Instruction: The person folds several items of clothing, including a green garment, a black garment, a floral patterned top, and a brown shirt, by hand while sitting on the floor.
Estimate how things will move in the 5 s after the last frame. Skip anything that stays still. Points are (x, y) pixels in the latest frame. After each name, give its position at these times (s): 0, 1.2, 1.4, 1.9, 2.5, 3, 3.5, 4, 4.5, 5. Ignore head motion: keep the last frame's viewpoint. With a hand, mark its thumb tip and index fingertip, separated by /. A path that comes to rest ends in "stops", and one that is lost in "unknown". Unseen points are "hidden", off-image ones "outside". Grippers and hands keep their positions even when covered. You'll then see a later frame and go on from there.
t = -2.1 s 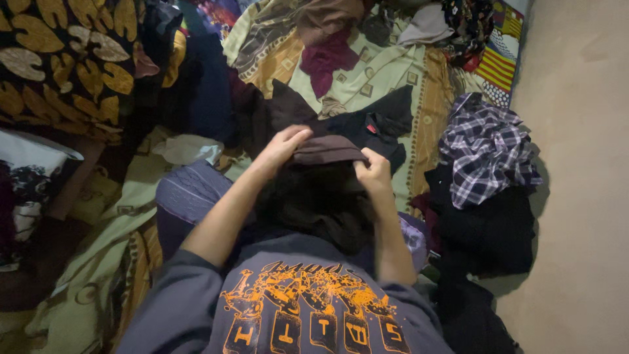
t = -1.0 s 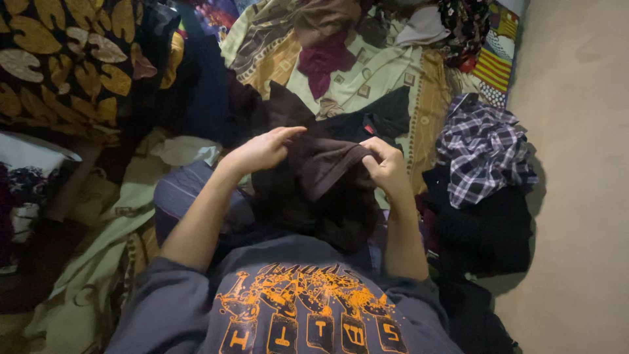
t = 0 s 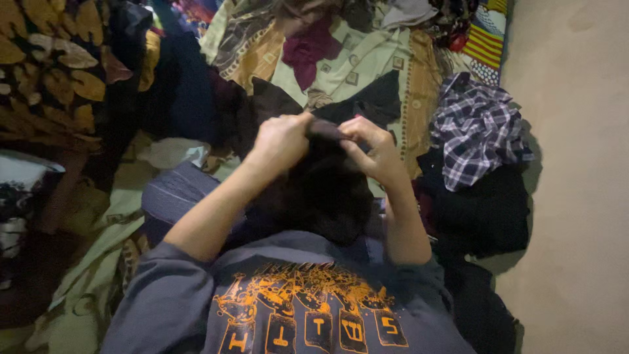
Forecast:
dark brown shirt with logo: (313, 177) (296, 93) (313, 105) (308, 108) (309, 108) (299, 112) (296, 112) (310, 109) (309, 111) (307, 114)
left hand: (303, 135)/(315, 122) (192, 76)/(218, 73) (229, 126)/(248, 118) (212, 111)/(233, 110) (240, 127)/(254, 128) (199, 110)/(215, 105) (200, 113)/(214, 105) (214, 146)/(229, 123) (240, 142)/(239, 94) (273, 127)/(275, 123)
right hand: (343, 147)/(342, 133) (382, 135)/(377, 124) (377, 166)/(375, 165) (390, 129)/(398, 132) (412, 97)/(407, 98) (398, 97)/(393, 104) (371, 110)/(375, 106) (414, 122)/(425, 108) (299, 122)/(296, 120) (317, 126)/(322, 110)

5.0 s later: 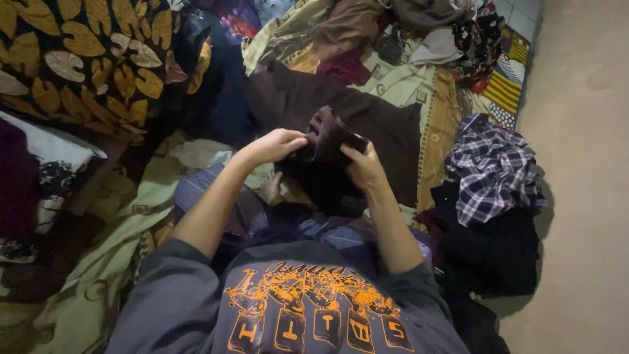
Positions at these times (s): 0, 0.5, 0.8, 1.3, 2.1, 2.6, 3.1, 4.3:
dark brown shirt with logo: (336, 136) (339, 135) (339, 135) (337, 138) (339, 148) (346, 138) (398, 41) (344, 128)
left hand: (304, 145)/(305, 141) (321, 145)/(309, 127) (307, 141)/(308, 131) (290, 197)/(304, 154) (298, 174)/(309, 163) (251, 108)/(258, 96) (305, 87)/(313, 46) (288, 181)/(294, 170)
right hand: (345, 148)/(350, 134) (333, 164)/(337, 152) (327, 169)/(337, 151) (334, 182)/(334, 176) (348, 174)/(333, 195) (485, 143)/(473, 131) (581, 74)/(567, 48) (435, 143)/(425, 147)

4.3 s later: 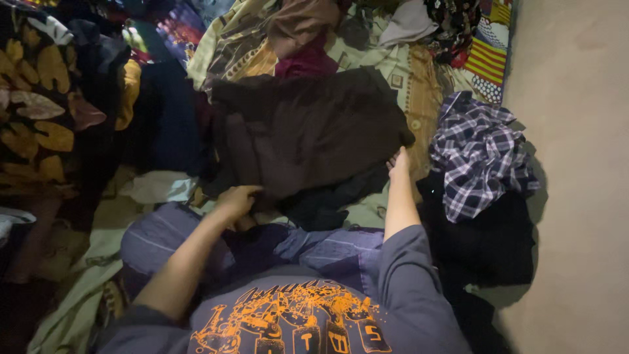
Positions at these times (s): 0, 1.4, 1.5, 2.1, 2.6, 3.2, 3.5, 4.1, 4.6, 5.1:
dark brown shirt with logo: (307, 133) (302, 142) (301, 141) (298, 144) (305, 149) (314, 146) (308, 143) (312, 142) (308, 149) (320, 165)
left hand: (254, 199)/(260, 184) (297, 184)/(297, 173) (307, 180)/(310, 162) (297, 211)/(308, 193) (285, 225)/(294, 207) (236, 188)/(238, 183) (234, 184)/(233, 183) (245, 167)/(239, 164) (226, 95)/(212, 83) (280, 194)/(290, 193)
right hand: (405, 135)/(396, 139) (398, 137)/(407, 139) (404, 141)/(408, 142) (402, 145)/(409, 139) (398, 160)/(408, 159) (268, 148)/(268, 141) (296, 188)/(286, 191) (279, 180)/(279, 168) (283, 177)/(294, 160) (348, 141)/(336, 140)

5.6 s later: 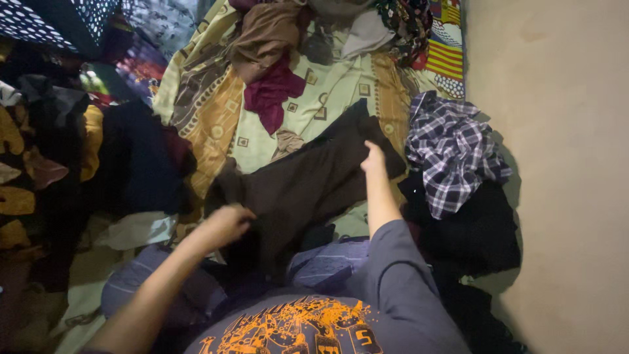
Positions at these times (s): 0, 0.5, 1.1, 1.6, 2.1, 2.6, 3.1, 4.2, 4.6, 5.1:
dark brown shirt with logo: (305, 187) (309, 183) (300, 179) (298, 173) (300, 178) stops
left hand: (248, 225)/(254, 217) (236, 191)/(235, 185) (202, 173)/(195, 164) (236, 167)/(240, 164) (249, 194)/(250, 189) (245, 211)/(241, 218) (255, 186)/(256, 183) (239, 196)/(231, 194) (231, 203)/(233, 200) (233, 201)/(230, 200)
right hand: (370, 134)/(368, 135) (372, 145)/(382, 133) (298, 206)/(291, 191) (295, 175)/(289, 170) (292, 173)/(291, 166) (271, 175)/(273, 168) (277, 218)/(271, 214) (276, 170)/(281, 166) (275, 162)/(274, 168) (274, 156)/(275, 150)

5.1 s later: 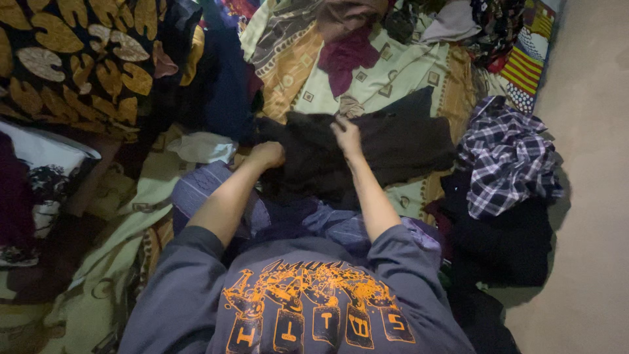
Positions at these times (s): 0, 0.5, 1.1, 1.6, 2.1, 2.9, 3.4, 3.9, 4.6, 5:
dark brown shirt with logo: (352, 152) (353, 151) (359, 147) (396, 140) (402, 146) (356, 151) (363, 155) (372, 140) (408, 136) (418, 125)
left hand: (282, 157)/(278, 155) (292, 159)/(293, 162) (281, 167)/(282, 159) (350, 132)/(348, 107) (360, 134)/(358, 120) (294, 132)/(292, 116) (285, 151)/(278, 133) (332, 59)/(336, 43) (358, 143)/(362, 140) (371, 138)/(364, 126)
right hand: (332, 125)/(334, 120) (309, 158)/(310, 148) (299, 167)/(297, 155) (464, 144)/(451, 132) (434, 144)/(425, 140) (326, 173)/(327, 157) (296, 194)/(290, 162) (421, 141)/(421, 129) (368, 169)/(386, 172) (446, 139)/(440, 133)

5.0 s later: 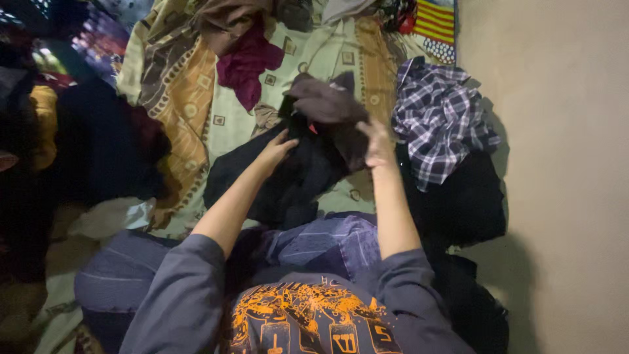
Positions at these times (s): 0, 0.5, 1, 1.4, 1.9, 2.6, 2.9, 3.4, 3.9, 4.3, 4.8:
dark brown shirt with logo: (332, 116) (318, 162) (307, 91) (257, 167) (262, 175) (264, 165) (261, 166) (258, 153) (257, 167) (210, 202) outside
left hand: (295, 141)/(287, 131) (303, 129)/(303, 117) (264, 82)/(276, 61) (240, 220)/(241, 219) (238, 177)/(229, 167) (237, 171)/(220, 147) (242, 194)/(235, 172) (273, 201)/(270, 215) (249, 145)/(255, 149) (115, 226)/(131, 198) outside
right hand: (362, 122)/(357, 116) (375, 114)/(365, 98) (362, 86)/(357, 57) (290, 210)/(290, 212) (275, 157)/(284, 158) (306, 141)/(311, 130) (267, 180)/(275, 158) (273, 188)/(263, 174) (247, 218)/(243, 227) (187, 158)/(166, 161) outside

